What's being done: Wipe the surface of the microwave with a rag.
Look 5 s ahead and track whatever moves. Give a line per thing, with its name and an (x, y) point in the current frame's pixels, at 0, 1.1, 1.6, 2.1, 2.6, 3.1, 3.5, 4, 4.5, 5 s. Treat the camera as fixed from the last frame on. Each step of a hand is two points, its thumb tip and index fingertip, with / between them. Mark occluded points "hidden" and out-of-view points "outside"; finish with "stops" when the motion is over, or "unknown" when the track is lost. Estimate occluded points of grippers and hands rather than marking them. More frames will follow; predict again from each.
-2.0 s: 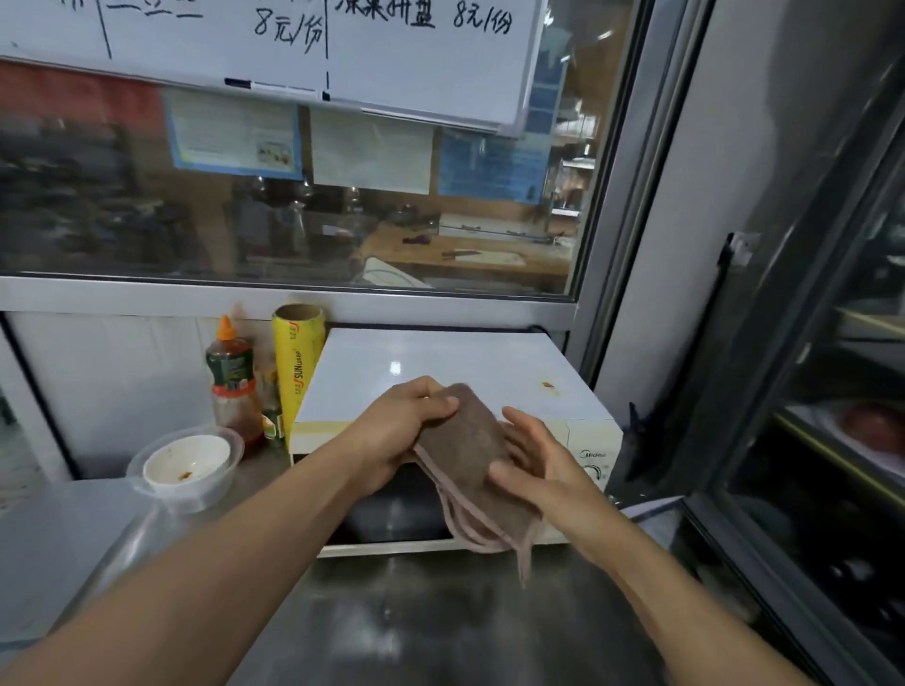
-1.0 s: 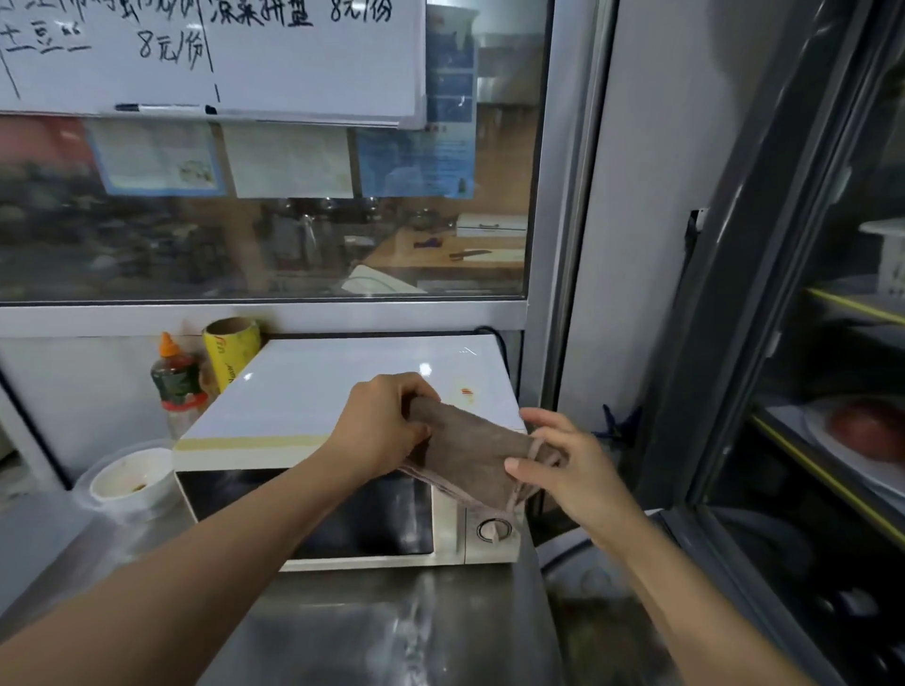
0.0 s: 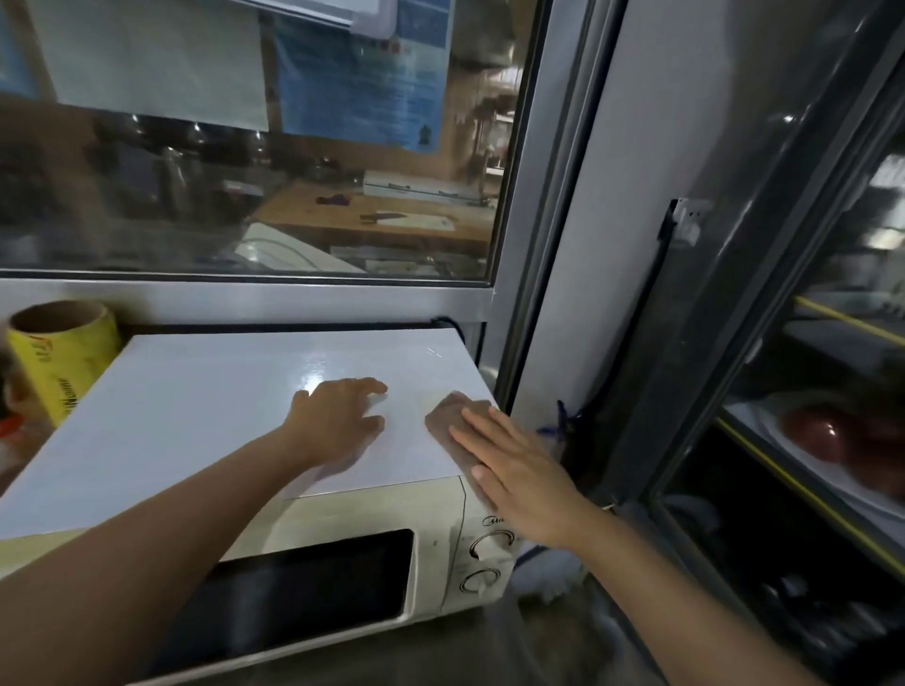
brown cleaning rag: (458, 430) (403, 339) (368, 332) (325, 355) (193, 378) (178, 342) (166, 340) (140, 346) (132, 350) (78, 402)
left hand: (381, 411)/(385, 384) (354, 372)/(348, 345) (248, 391)/(245, 360) (216, 396)/(207, 361) (158, 413)/(151, 372) (145, 419)/(130, 379) (121, 439)/(82, 390) (124, 439)/(72, 393) (69, 467)/(16, 409) (40, 495)/outside
right hand: (472, 461)/(452, 419) (417, 355)/(394, 334) (381, 339)/(364, 318) (345, 363)/(332, 349) (230, 394)/(187, 368) (198, 351)/(167, 332) (191, 341)/(160, 333) (170, 352)/(129, 340) (165, 360)/(126, 345) (94, 400)/(75, 413)

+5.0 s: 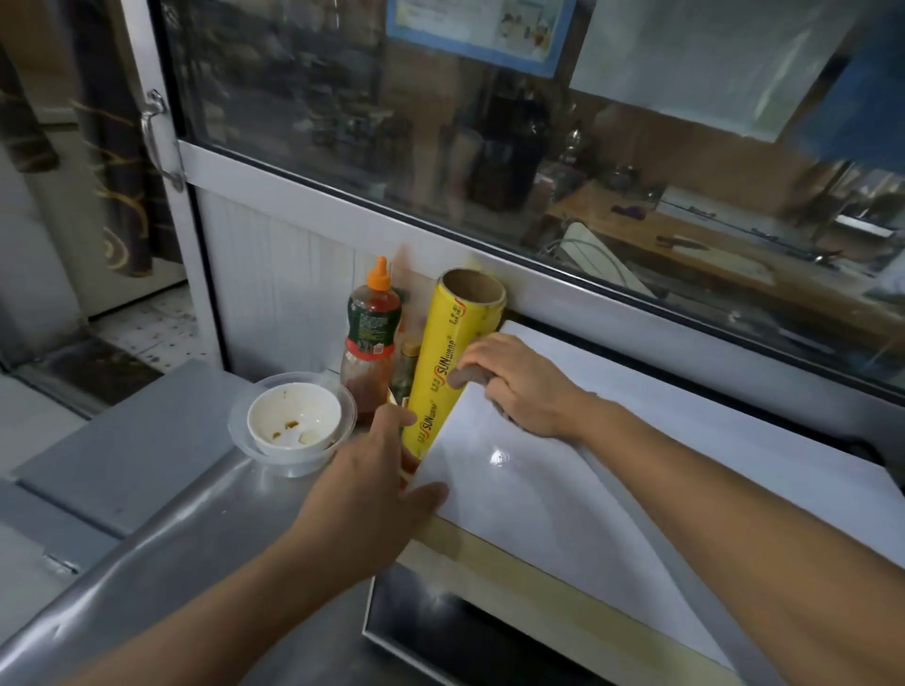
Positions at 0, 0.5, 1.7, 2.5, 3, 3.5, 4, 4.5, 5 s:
brown cleaning rag: (472, 376) (493, 370) (766, 581) outside outside outside (755, 676) (640, 608) (550, 565)
left hand: (450, 473)/(423, 407) (443, 500)/(429, 419) (658, 568)/(655, 511) (719, 588)/(702, 528) (757, 644)/(733, 584) (633, 604)/(629, 544) (615, 602)/(622, 535) (500, 549)/(489, 484) (426, 508)/(429, 452)
right hand: (489, 384)/(462, 383) (518, 393)/(492, 355) (812, 645)/(755, 559) outside outside outside outside/(763, 601) (597, 685)/(643, 547) (526, 648)/(554, 515)

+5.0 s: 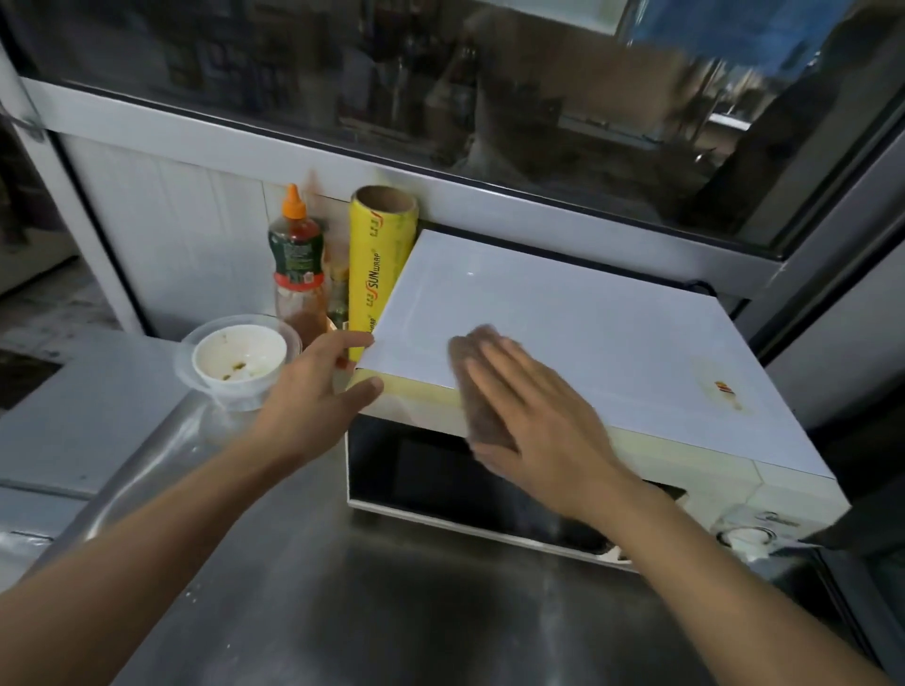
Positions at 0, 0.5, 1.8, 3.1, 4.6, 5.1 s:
brown cleaning rag: (478, 388) (384, 363) (482, 398) (790, 515) (626, 565) (654, 543)
left hand: (378, 373)/(372, 333) (316, 382)/(320, 323) (362, 424)/(373, 356) (619, 454)/(597, 419) (588, 440)/(597, 412) (590, 441)/(597, 412)
right hand: (469, 444)/(476, 354) (351, 416)/(368, 310) (492, 464)/(464, 398) (820, 512)/(867, 474) (616, 547)/(655, 563) (644, 526)/(686, 536)

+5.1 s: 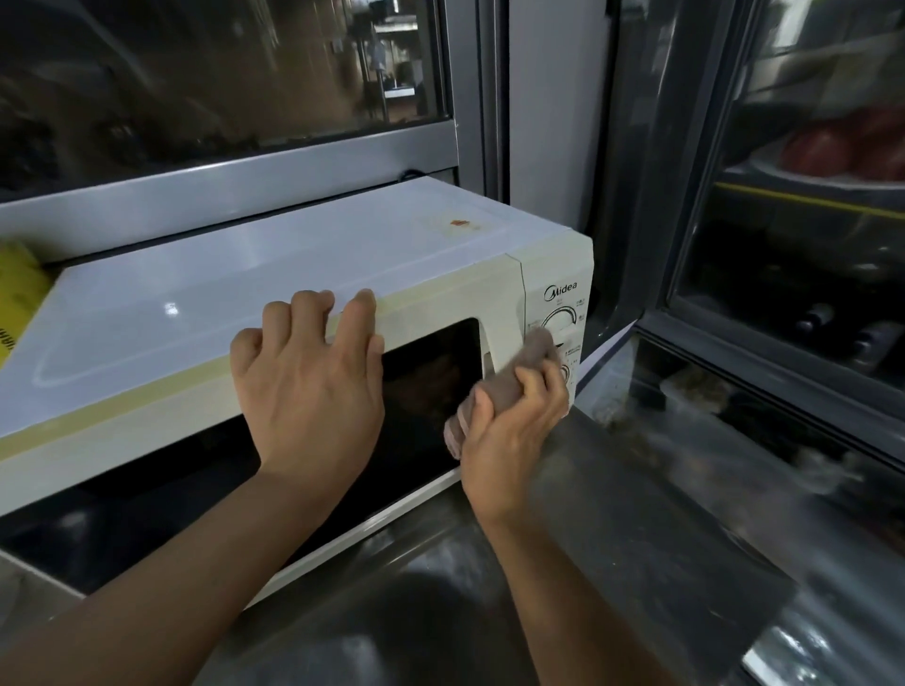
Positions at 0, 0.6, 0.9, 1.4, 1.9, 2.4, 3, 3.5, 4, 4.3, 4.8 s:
brown cleaning rag: (498, 390) (533, 429) (512, 307) (554, 317) (557, 375) (555, 384) (570, 402) (573, 395) (522, 442) (535, 397) (524, 431)
right hand: (483, 385)/(513, 361) (530, 416)/(551, 396) (509, 316)/(536, 258) (583, 313)/(578, 279) (569, 356)/(576, 343) (566, 357)/(571, 342) (582, 379)/(585, 366) (570, 379)/(579, 365) (533, 434)/(540, 407) (543, 389)/(554, 358) (540, 433)/(541, 407)

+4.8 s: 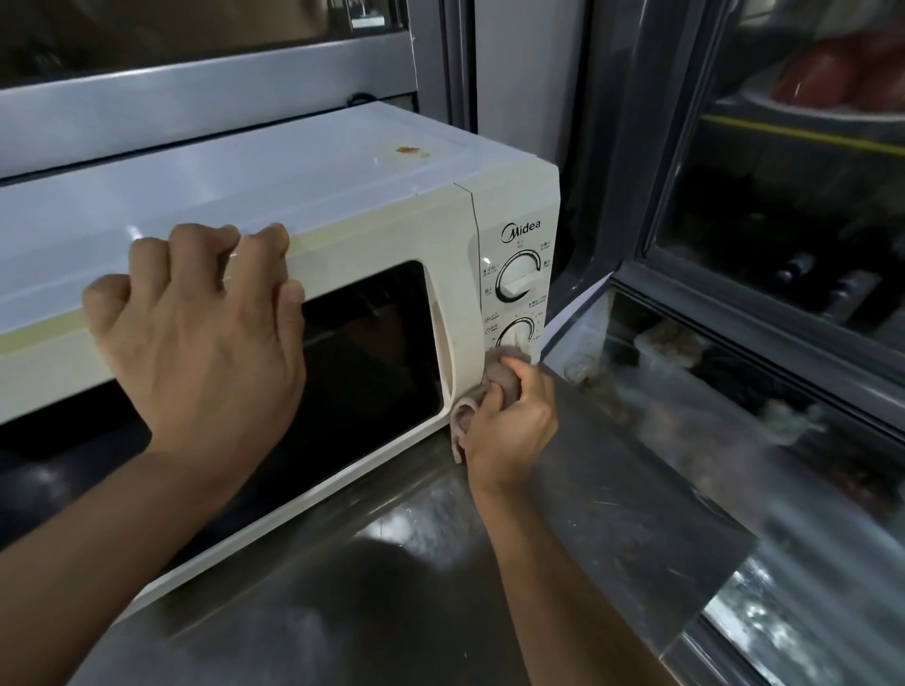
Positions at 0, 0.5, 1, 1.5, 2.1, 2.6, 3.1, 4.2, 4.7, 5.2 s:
brown cleaning rag: (484, 390) (500, 390) (492, 394) (369, 465) (395, 433) (358, 320) (339, 343) (153, 366) outside outside
left hand: (281, 270)/(257, 235) (289, 271)/(260, 233) (276, 269)/(254, 235) (245, 271)/(236, 207) (35, 414)/(46, 316) (46, 413)/(51, 320) (60, 418)/(53, 319) outside outside outside
right hand: (501, 392)/(503, 364) (538, 379)/(541, 364) (527, 379)/(540, 374) (377, 445)/(403, 435) (390, 454)/(423, 411) (362, 346)/(393, 268) (324, 372)/(363, 297) (156, 351)/(170, 271) outside outside

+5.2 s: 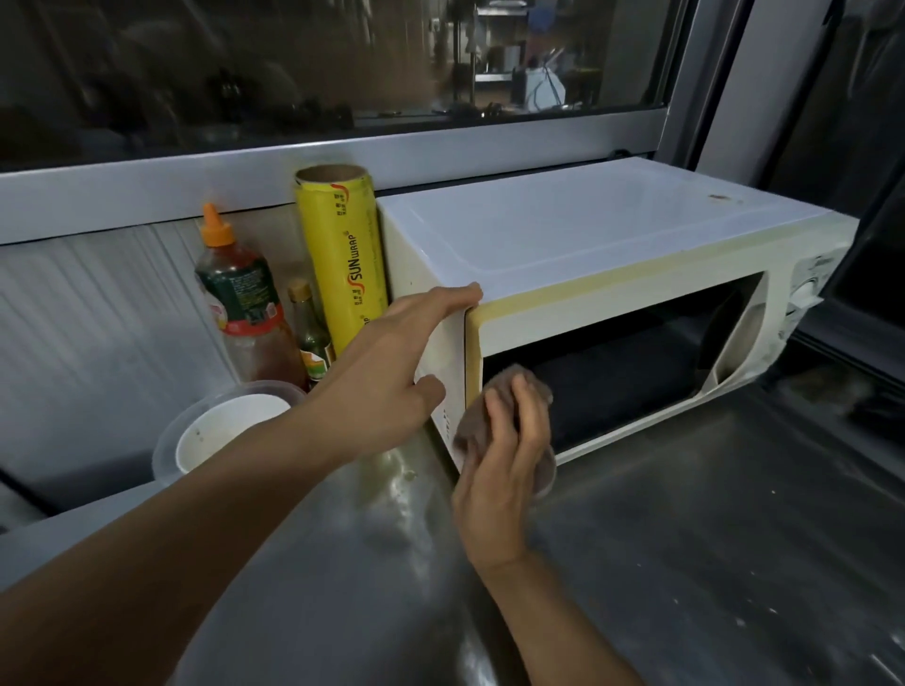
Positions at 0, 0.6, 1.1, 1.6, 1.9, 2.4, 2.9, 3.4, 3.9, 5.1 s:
brown cleaning rag: (502, 417) (494, 469) (484, 481) (485, 499) (564, 468) (663, 424) (644, 429) (622, 453) (682, 380) (622, 419)
left hand: (426, 383)/(481, 290) (429, 390)/(478, 308) (436, 393)/(478, 308) (444, 377)/(473, 308) (507, 358)/(500, 311) (523, 309)/(501, 315) (529, 319)/(504, 317) (534, 318)/(505, 318) (528, 316)/(499, 316) (519, 339)/(502, 317)
right hand: (470, 415)/(493, 380) (478, 471)/(499, 430) (469, 486)/(495, 457) (488, 502)/(487, 486) (573, 466)/(577, 449) (681, 414)/(679, 405) (650, 432)/(665, 411) (632, 450)/(652, 420) (685, 374)/(711, 359) (610, 414)/(639, 386)

